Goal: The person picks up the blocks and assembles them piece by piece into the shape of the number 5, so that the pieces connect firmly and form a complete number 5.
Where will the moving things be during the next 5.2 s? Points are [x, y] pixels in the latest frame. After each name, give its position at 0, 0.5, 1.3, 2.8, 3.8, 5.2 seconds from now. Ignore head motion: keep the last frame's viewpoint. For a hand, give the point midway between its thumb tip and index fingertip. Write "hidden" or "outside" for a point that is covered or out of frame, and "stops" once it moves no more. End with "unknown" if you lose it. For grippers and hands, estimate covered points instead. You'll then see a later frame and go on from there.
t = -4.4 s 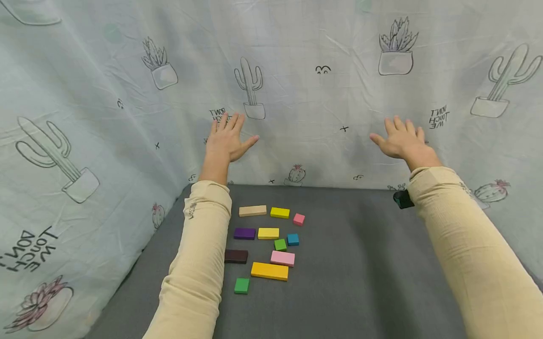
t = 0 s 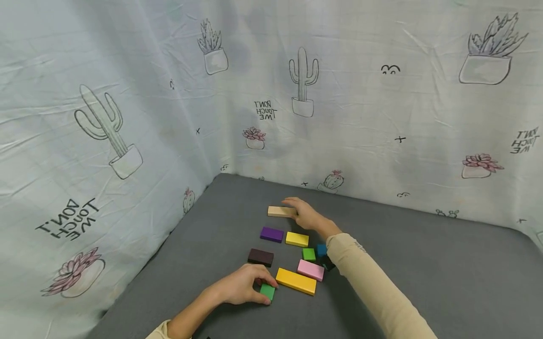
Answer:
long natural wood block: [282, 212] [282, 212] [282, 214] [364, 226] [369, 227] [369, 227]
right hand: [284, 209] [283, 211] [282, 214] [364, 226] [351, 220] [334, 226]

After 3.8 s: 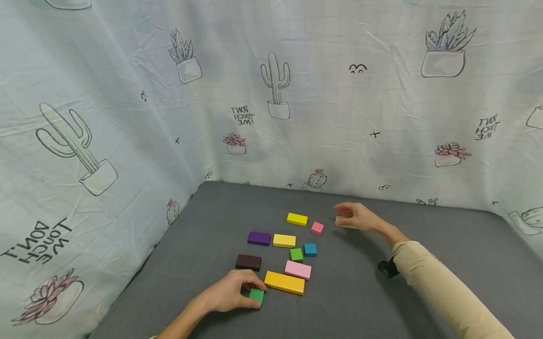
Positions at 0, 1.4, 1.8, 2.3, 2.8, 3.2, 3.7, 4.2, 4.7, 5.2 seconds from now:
small coral pink square block: [317, 228] [321, 224] [341, 210] [374, 216] [376, 224] stops
right hand: [334, 217] [318, 224] [338, 211] [370, 218] [373, 228] [371, 228] [369, 227] [366, 211] [345, 214] [327, 227]

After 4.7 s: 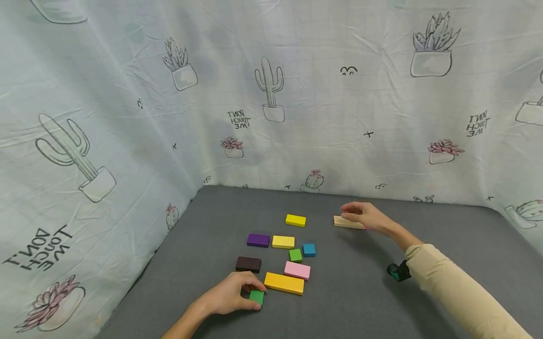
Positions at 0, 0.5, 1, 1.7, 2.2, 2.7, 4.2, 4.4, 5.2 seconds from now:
light pink rectangular block: [298, 270] [298, 270] [298, 270] [298, 270] [298, 270] [297, 270] [338, 239] stops
right hand: [342, 213] [324, 226] [312, 242] [305, 261] [304, 266] [294, 271] [338, 239] [342, 237] [342, 242]

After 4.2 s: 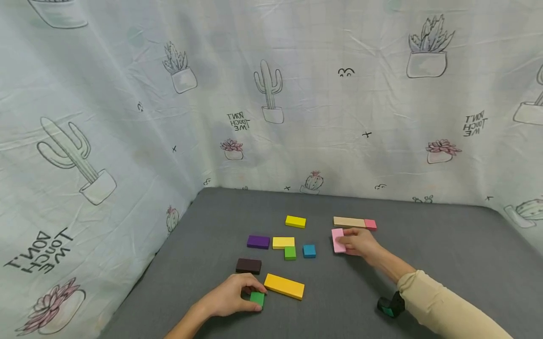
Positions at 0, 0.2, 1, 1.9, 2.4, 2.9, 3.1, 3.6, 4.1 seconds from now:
right hand: [339, 240] [342, 238] [343, 243] [340, 241] [340, 240] [343, 233] [344, 223] [330, 210] [312, 201]

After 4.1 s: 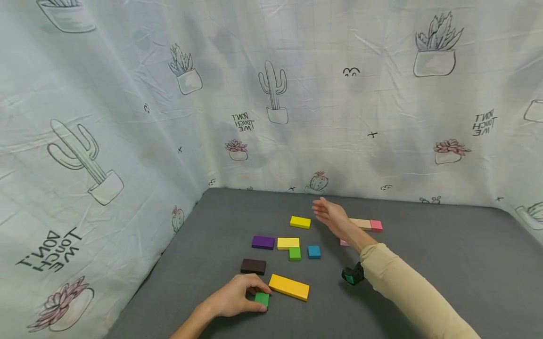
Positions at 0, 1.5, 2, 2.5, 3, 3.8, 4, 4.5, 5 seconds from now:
bright yellow rectangular block: [300, 222] [298, 224] [297, 219] [311, 213] [336, 219] [350, 253] stops
right hand: [317, 201] [295, 222] [295, 221] [310, 210] [335, 215] [350, 251] [350, 253] [353, 255] [351, 260]

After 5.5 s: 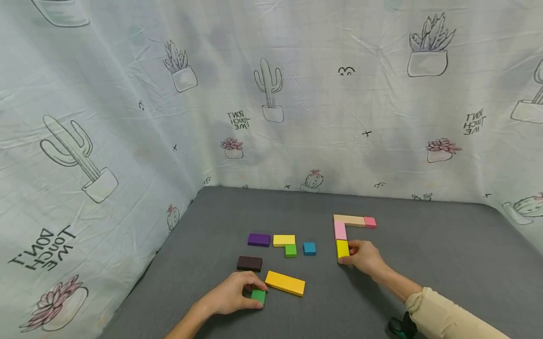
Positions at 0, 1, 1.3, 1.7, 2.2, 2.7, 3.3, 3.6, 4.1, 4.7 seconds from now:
right hand: [344, 256] [343, 253] [345, 239] [326, 237] [296, 253] [278, 273] [281, 287] [284, 286] [288, 282] [284, 281]

